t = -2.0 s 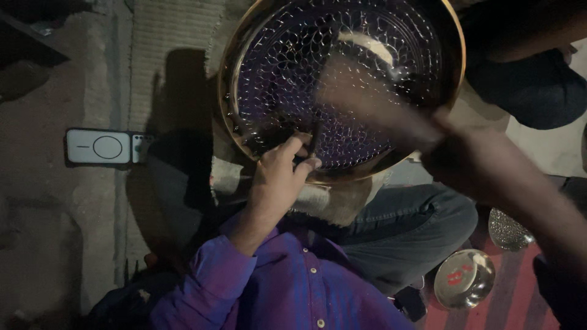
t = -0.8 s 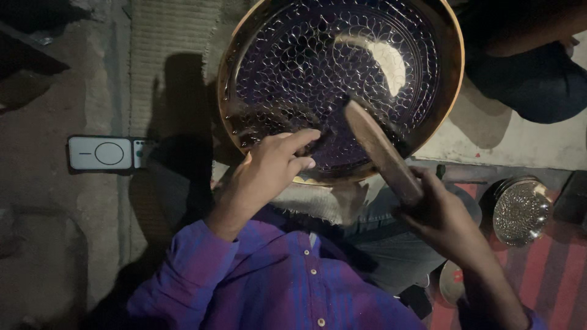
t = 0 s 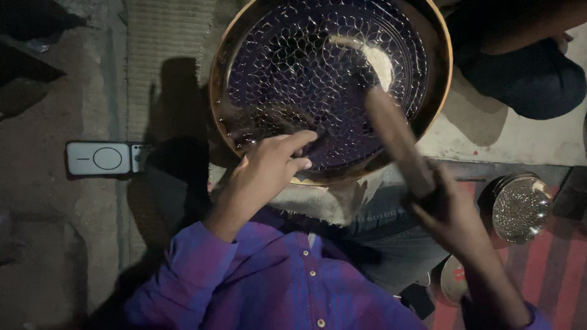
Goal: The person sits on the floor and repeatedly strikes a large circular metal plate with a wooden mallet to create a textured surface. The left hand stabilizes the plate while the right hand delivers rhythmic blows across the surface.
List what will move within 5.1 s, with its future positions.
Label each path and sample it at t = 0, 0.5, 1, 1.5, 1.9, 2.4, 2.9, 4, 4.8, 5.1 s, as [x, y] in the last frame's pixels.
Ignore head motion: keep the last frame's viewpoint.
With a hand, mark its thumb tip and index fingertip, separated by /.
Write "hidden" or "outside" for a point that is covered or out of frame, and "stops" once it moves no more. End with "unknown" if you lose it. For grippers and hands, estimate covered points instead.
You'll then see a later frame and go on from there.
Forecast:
wooden stick mallet: [401, 144] [382, 99] [387, 106] [387, 140] [426, 112] [395, 129] [392, 103] [407, 83] [384, 152] [392, 152]
small dark metal punch: [316, 145] [301, 139] [304, 139] [307, 145] [311, 144] [322, 150] [314, 142] [281, 138] [310, 144] [313, 150]
left hand: [310, 162]/[313, 133] [302, 157]/[295, 131] [302, 159]/[298, 133] [313, 160]/[307, 137] [316, 161]/[312, 134] [320, 164]/[323, 136] [313, 160]/[306, 137] [294, 154]/[283, 140] [305, 162]/[308, 133] [308, 165]/[316, 139]
right hand: [406, 203]/[418, 163] [406, 170]/[412, 127] [402, 170]/[410, 133] [411, 192]/[419, 153] [414, 182]/[433, 135] [406, 185]/[415, 145] [417, 165]/[422, 123] [410, 145]/[437, 109] [390, 213]/[410, 168] [394, 216]/[408, 172]

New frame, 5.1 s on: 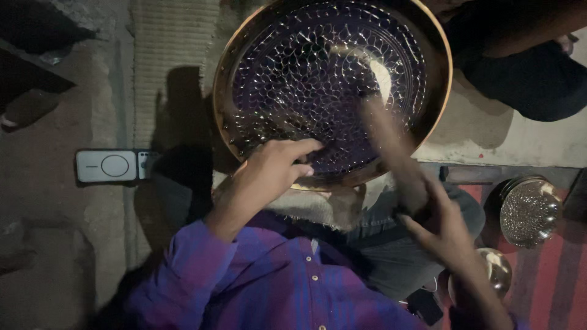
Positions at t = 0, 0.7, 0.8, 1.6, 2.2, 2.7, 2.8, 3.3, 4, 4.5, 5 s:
wooden stick mallet: [396, 156] [386, 132] [368, 128] [366, 148] [394, 143] [382, 147] [416, 129] [410, 122] [365, 138] [391, 96] [378, 153]
small dark metal punch: [317, 155] [305, 148] [304, 142] [307, 149] [308, 153] [321, 154] [324, 155] [317, 151] [308, 148] [286, 149] [312, 149]
left hand: [312, 169]/[320, 143] [306, 163]/[305, 138] [303, 163]/[299, 143] [304, 164]/[305, 141] [312, 167]/[307, 144] [320, 171]/[318, 146] [321, 171]/[322, 146] [316, 165]/[314, 142] [309, 165]/[303, 142] [296, 163]/[285, 145] [311, 165]/[312, 136]
right hand: [400, 220]/[413, 175] [405, 201]/[416, 148] [402, 189]/[413, 133] [402, 199]/[412, 151] [408, 204]/[422, 153] [417, 201]/[422, 146] [411, 198]/[425, 143] [411, 191]/[424, 135] [415, 174]/[414, 132] [395, 152]/[416, 106] [388, 210]/[406, 162]

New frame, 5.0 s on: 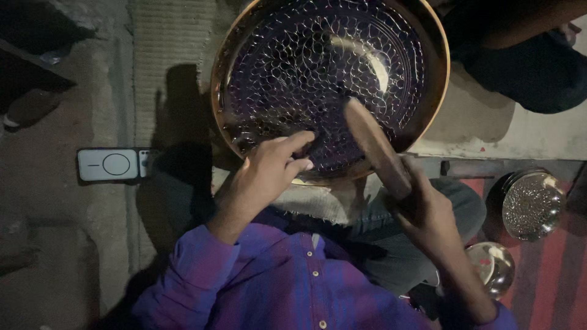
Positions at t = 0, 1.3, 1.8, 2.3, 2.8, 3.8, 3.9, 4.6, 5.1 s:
large round hammered brass plate: [330, 81] [329, 81] [328, 82] [322, 85] [324, 86] [323, 92] [323, 93] [327, 91] [329, 90]
wooden stick mallet: [379, 149] [365, 129] [392, 107] [385, 143] [377, 146] [364, 131] [380, 105] [390, 105] [370, 152]
small dark metal punch: [313, 147] [302, 141] [302, 144] [313, 149] [321, 149] [307, 143] [308, 145] [295, 146] [310, 146]
left hand: [311, 163]/[313, 133] [303, 161]/[295, 135] [304, 160]/[298, 135] [316, 165]/[312, 137] [318, 164]/[320, 139] [312, 164]/[304, 141] [310, 163]/[303, 144] [307, 161]/[297, 139] [308, 162]/[310, 136]
right hand: [389, 206]/[407, 159] [409, 178]/[404, 123] [407, 176]/[408, 121] [420, 193]/[424, 143] [413, 192]/[417, 151] [419, 165]/[408, 116] [407, 162]/[403, 109] [385, 161]/[409, 115] [388, 210]/[403, 159]

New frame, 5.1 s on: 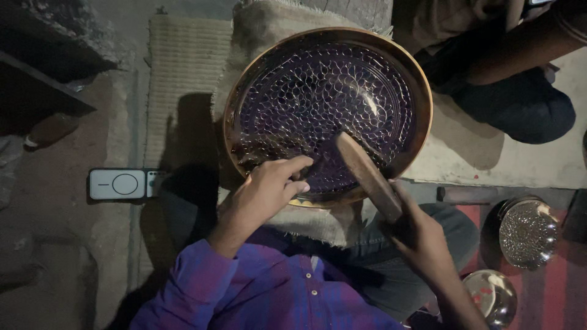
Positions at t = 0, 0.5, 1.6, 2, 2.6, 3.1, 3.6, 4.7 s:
wooden stick mallet: [370, 177] [368, 180] [359, 164] [376, 158] [369, 158] [368, 157] [384, 138] [378, 164]
right hand: [389, 235]/[401, 184] [389, 233]/[401, 190] [390, 205]/[386, 155] [406, 210]/[408, 155] [397, 213]/[405, 159] [406, 205]/[401, 152] [401, 201]/[397, 147] [408, 214]/[413, 168]

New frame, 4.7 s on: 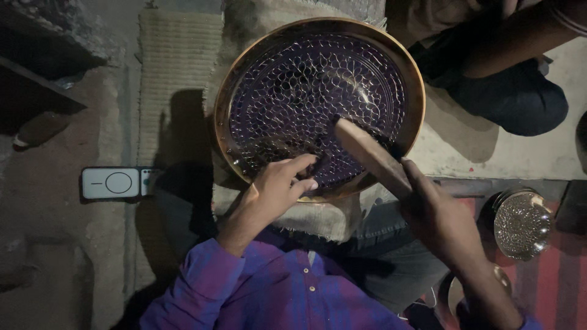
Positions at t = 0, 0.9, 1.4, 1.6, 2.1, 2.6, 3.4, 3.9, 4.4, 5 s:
wooden stick mallet: [374, 159] [403, 136] [355, 151] [362, 132] [369, 120] [386, 124] [388, 159] [396, 149] [367, 141] [380, 155]
small dark metal punch: [316, 168] [311, 165] [304, 166] [306, 163] [292, 161] [301, 159] [313, 168] [311, 164] [306, 161] [304, 160]
left hand: [316, 184]/[314, 156] [314, 182]/[310, 158] [309, 179]/[300, 158] [308, 180]/[304, 162] [304, 174]/[291, 159] [310, 176]/[302, 153] [311, 183]/[314, 157] [309, 180]/[309, 153] [305, 177]/[303, 154] [310, 179]/[302, 155]
right hand: [404, 208]/[409, 163] [413, 196]/[421, 148] [405, 181]/[396, 130] [405, 181]/[398, 126] [402, 172]/[400, 120] [384, 173]/[412, 131] [395, 222]/[406, 178] [399, 210]/[412, 158] [399, 194]/[395, 143] [414, 207]/[416, 160]

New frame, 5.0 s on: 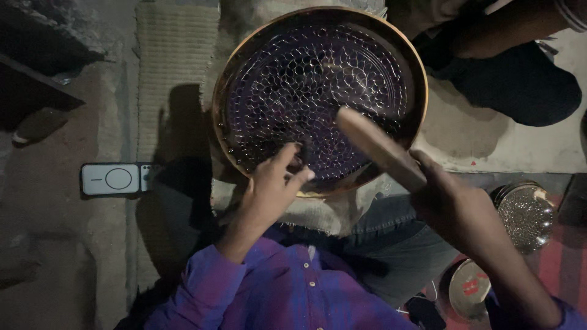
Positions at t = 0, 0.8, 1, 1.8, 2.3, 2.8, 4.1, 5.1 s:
wooden stick mallet: [382, 149] [383, 159] [382, 161] [385, 118] [401, 102] [373, 156] [381, 129] [391, 148]
small dark metal punch: [305, 155] [326, 167] [326, 163] [315, 156] [292, 155] [309, 158] [308, 156] [305, 153]
left hand: [311, 173]/[303, 149] [322, 179]/[322, 158] [321, 179]/[322, 159] [317, 177]/[310, 152] [301, 170]/[290, 150] [310, 174]/[307, 148] [308, 174]/[305, 153] [312, 170]/[305, 151]
right hand: [415, 202]/[418, 154] [410, 203]/[415, 166] [418, 203]/[423, 166] [420, 179]/[421, 141] [394, 152]/[416, 123] [391, 206]/[403, 172] [406, 186]/[410, 153] [414, 197]/[424, 162]

